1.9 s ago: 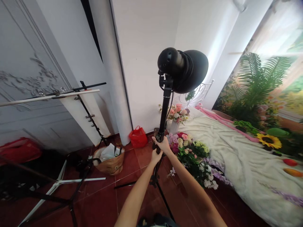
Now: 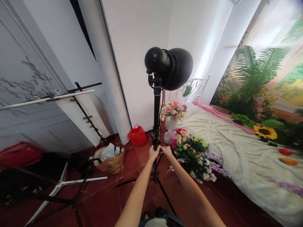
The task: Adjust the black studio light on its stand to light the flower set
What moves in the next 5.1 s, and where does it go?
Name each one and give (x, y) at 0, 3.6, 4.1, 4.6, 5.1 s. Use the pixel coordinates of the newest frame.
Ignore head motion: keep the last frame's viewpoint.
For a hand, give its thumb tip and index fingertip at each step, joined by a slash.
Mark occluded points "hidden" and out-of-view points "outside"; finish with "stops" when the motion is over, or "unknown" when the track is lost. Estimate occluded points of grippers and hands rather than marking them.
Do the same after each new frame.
black studio light with bowl reflector on stand: (157, 107) (161, 117) hidden hidden hidden
left hand: (160, 146)/(159, 148) outside unknown

